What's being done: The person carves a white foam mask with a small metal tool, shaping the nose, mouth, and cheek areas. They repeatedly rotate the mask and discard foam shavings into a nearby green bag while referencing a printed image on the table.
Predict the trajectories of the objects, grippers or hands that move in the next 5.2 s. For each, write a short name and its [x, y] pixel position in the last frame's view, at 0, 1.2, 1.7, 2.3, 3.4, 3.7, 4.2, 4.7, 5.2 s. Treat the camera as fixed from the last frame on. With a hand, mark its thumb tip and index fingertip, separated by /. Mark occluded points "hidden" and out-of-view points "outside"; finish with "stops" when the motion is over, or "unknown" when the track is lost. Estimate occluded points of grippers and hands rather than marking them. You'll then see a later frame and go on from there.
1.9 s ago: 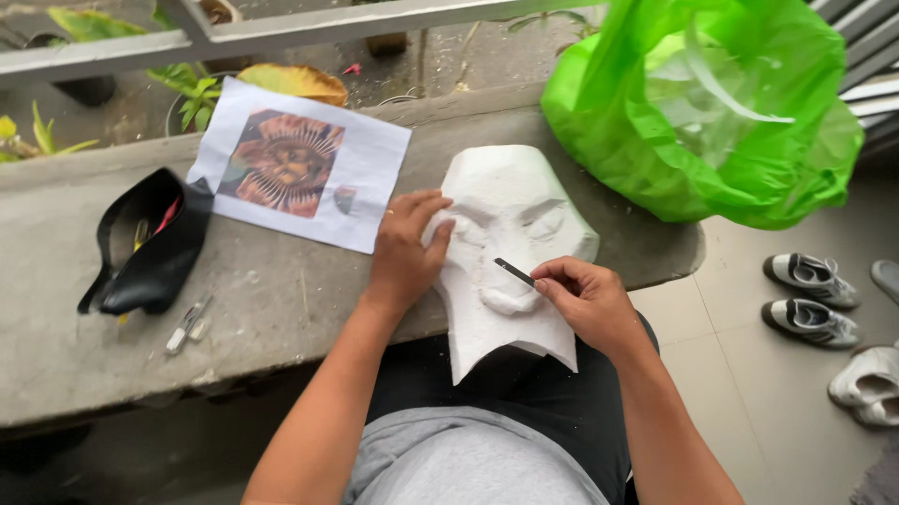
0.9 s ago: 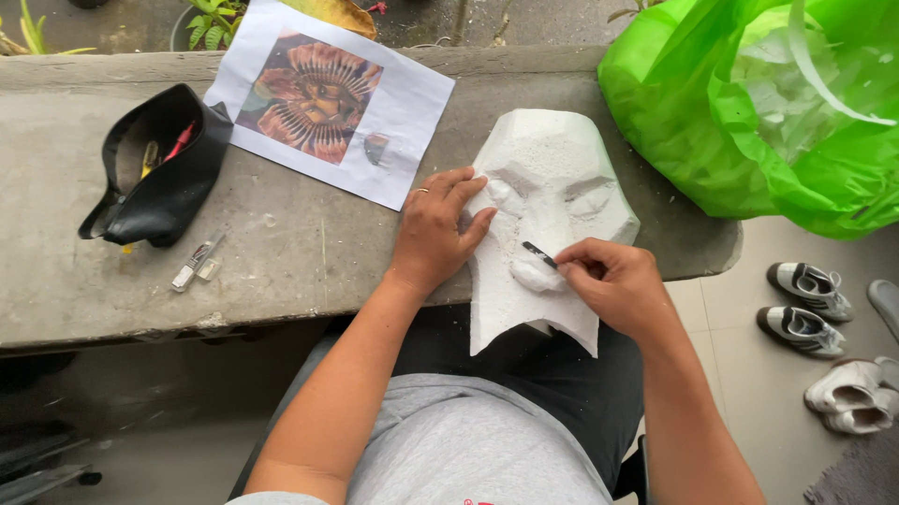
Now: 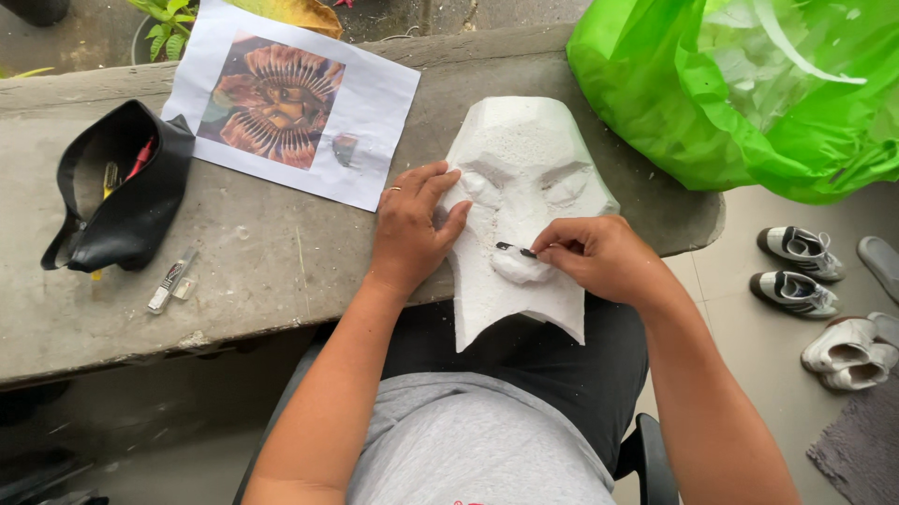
white foam mask: [525, 215] [525, 215] [525, 215] [525, 215] [525, 215] [525, 215] [529, 224] [518, 218] [502, 227]
small metal blade: [515, 250] [516, 257] [552, 244] [587, 248] [600, 245] [587, 240] [638, 217] [575, 260] [513, 253]
left hand: [466, 201]/[456, 176] [466, 204]/[457, 176] [502, 222]/[502, 197] [587, 181]/[580, 182] [536, 136]/[533, 134] [482, 197]/[479, 169] [487, 205]/[484, 172] [476, 193]/[484, 160] [474, 193]/[493, 158]
right hand: [544, 254]/[534, 249] [546, 265]/[537, 262] [573, 255]/[567, 248] [613, 257]/[608, 254] [623, 267]/[612, 255] [611, 258]/[599, 250] [656, 232]/[649, 221] [592, 263]/[585, 259] [538, 250]/[530, 250]

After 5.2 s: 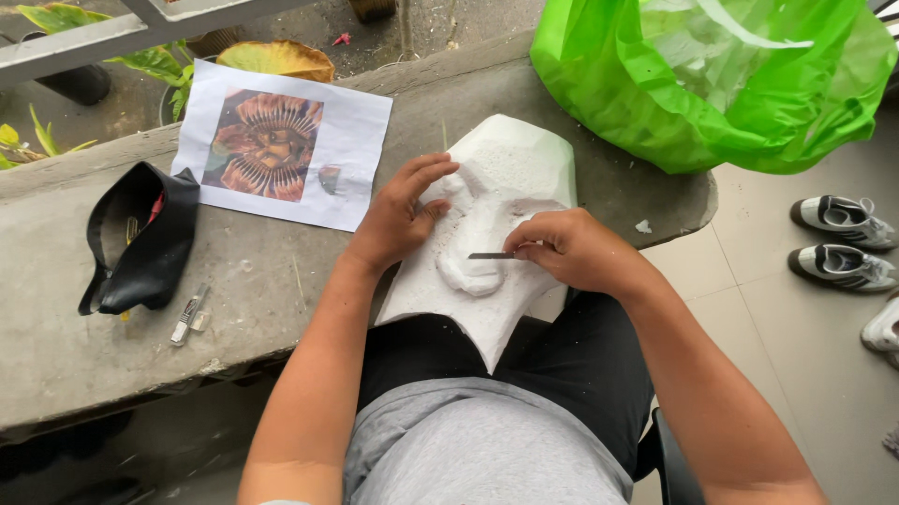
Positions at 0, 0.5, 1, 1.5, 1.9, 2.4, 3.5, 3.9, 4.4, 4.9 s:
small metal blade: [490, 255] [476, 259] [470, 261] [472, 266] [469, 271] [465, 276] [459, 280] [450, 281] [461, 261] [474, 246]
left hand: [447, 203]/[458, 168] [444, 200]/[460, 166] [445, 200]/[461, 166] [445, 199]/[462, 167] [444, 201]/[463, 171] [445, 203]/[462, 178] [443, 208]/[461, 191] [444, 210]/[463, 191] [443, 209]/[457, 187] [220, 200]/[192, 174]
right hand: [515, 250]/[506, 250] [503, 251]/[495, 252] [498, 254]/[487, 257] [498, 260]/[492, 262] [493, 262]/[490, 266] [492, 267]/[491, 272] [489, 278]/[484, 276] [485, 281]/[483, 272] [493, 270]/[487, 260] [499, 258]/[496, 247]

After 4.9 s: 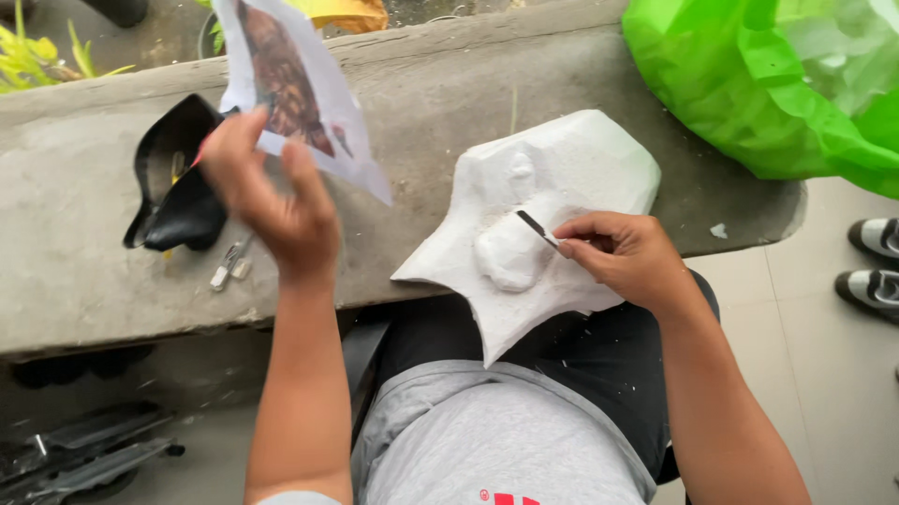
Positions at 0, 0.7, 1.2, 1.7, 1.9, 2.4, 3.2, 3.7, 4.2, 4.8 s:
small metal blade: [537, 229] [532, 223] [533, 220] [533, 219] [547, 210] [597, 251] [726, 272] [802, 287] [773, 281] [679, 271]
black pouch: [176, 175] [187, 157] [210, 130] [289, 102] [283, 143] stops
small white foam scrap: [719, 231] [719, 231] [719, 231] [719, 231] [719, 231] [719, 231] [719, 231] [748, 181] [792, 104] hidden
left hand: [292, 148]/[265, 116] [240, 154]/[132, 110] [209, 136]/[197, 142] [321, 109]/[287, 65] [513, 191]/[521, 168] [604, 231]/[601, 229] [802, 55]/[775, 76] [717, 241]/[715, 243] [813, 169]/[835, 164] [815, 10]/[791, 19]
right hand: [562, 245]/[560, 233] [557, 243]/[551, 234] [559, 241]/[552, 228] [558, 241]/[554, 229] [574, 234]/[568, 224] [613, 256]/[606, 247] [746, 304]/[746, 288] [821, 320]/[820, 302] [791, 313]/[791, 297] [698, 300]/[683, 281]

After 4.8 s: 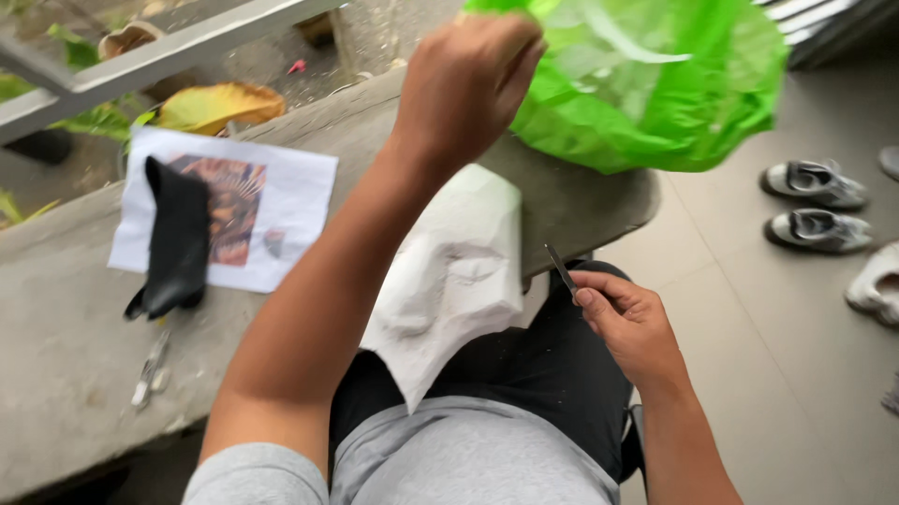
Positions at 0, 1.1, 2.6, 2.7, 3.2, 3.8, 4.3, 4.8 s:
white foam mask: [438, 278] [451, 255] stops
small metal blade: [560, 269] [406, 315] [410, 310] [408, 312] [413, 314] [415, 321] stops
left hand: [534, 44]/[521, 55] [397, 355]/[350, 271] [401, 348]/[367, 280] stops
right hand: [581, 292]/[568, 277] [436, 324]/[427, 323] [429, 295]/[416, 303] [423, 296]/[414, 301] [434, 302]/[419, 306] [448, 311]/[426, 314] [450, 319]/[423, 321] [453, 325]/[432, 331]

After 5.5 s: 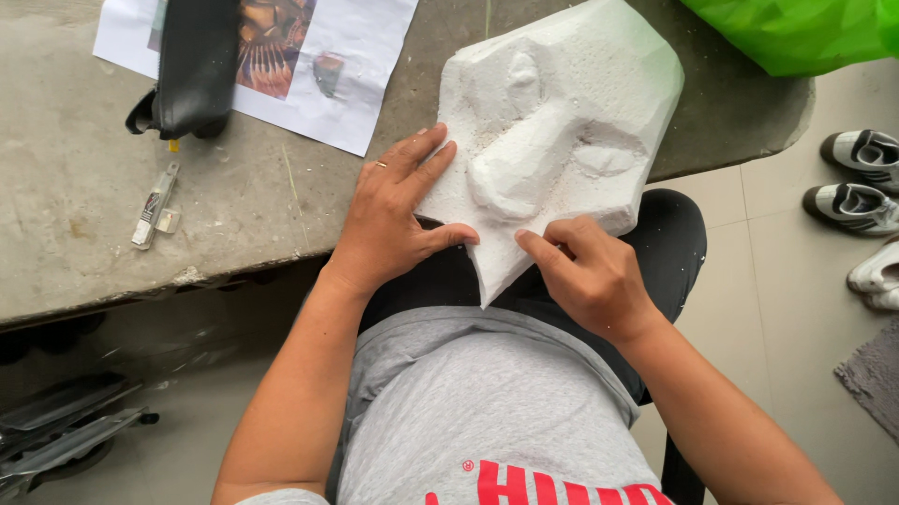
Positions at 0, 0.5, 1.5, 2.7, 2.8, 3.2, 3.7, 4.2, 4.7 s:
white foam mask: [545, 137] [561, 151] [561, 151] [531, 139] [531, 133] [532, 123] [533, 126] [557, 81] [548, 53]
small metal blade: [514, 233] [541, 199] [735, 147] [634, 105] [629, 83] [625, 151] [589, 206] [661, 154] [659, 153]
left hand: [482, 246]/[455, 148] [499, 205]/[494, 152] outside [481, 248]/[444, 172] [492, 258]/[456, 181] [501, 266]/[466, 190] [482, 104]/[435, 55] [479, 118]/[373, 58] [532, 149]/[518, 119]
right hand: [549, 234]/[521, 239] [578, 205]/[566, 203] [761, 179]/[752, 150] [662, 118]/[644, 128] [656, 97]/[638, 108] [643, 158]/[633, 164] [612, 218]/[595, 219] [676, 178]/[650, 187] [688, 162]/[670, 171]

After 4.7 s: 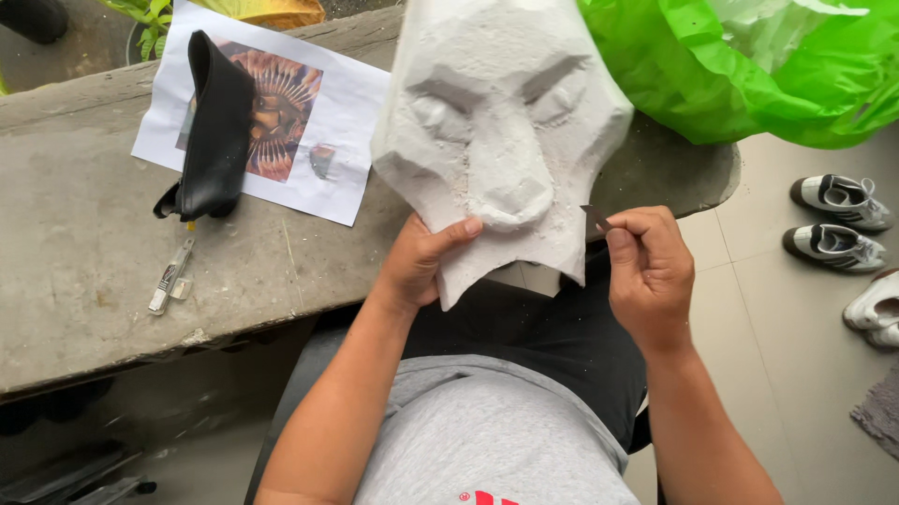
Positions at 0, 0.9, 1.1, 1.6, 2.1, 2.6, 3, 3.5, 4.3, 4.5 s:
white foam mask: [501, 140] [508, 151] [508, 154] [512, 159] [508, 158] [485, 219] [507, 185] [486, 171] [498, 269] [496, 261]
small metal blade: [596, 217] [547, 233] [536, 231] [538, 226] [560, 219] [482, 267] [531, 145] [563, 71] [523, 204] [518, 200]
left hand: [489, 219]/[478, 194] [485, 216]/[477, 195] [492, 214]/[483, 196] [490, 202]/[483, 194] [487, 195]/[485, 189] [446, 216]/[458, 210] [292, 154]/[409, 156] [479, 269]/[429, 185] [470, 178]/[460, 206] [477, 179]/[463, 204]
right hand: [619, 224]/[607, 231] [565, 237]/[555, 235] [559, 231]/[545, 234] [555, 230]/[547, 225] [578, 224]/[566, 217] [502, 253]/[501, 262] [554, 153]/[545, 159] [563, 99]/[558, 99] [556, 209]/[545, 219] [546, 204]/[541, 215]

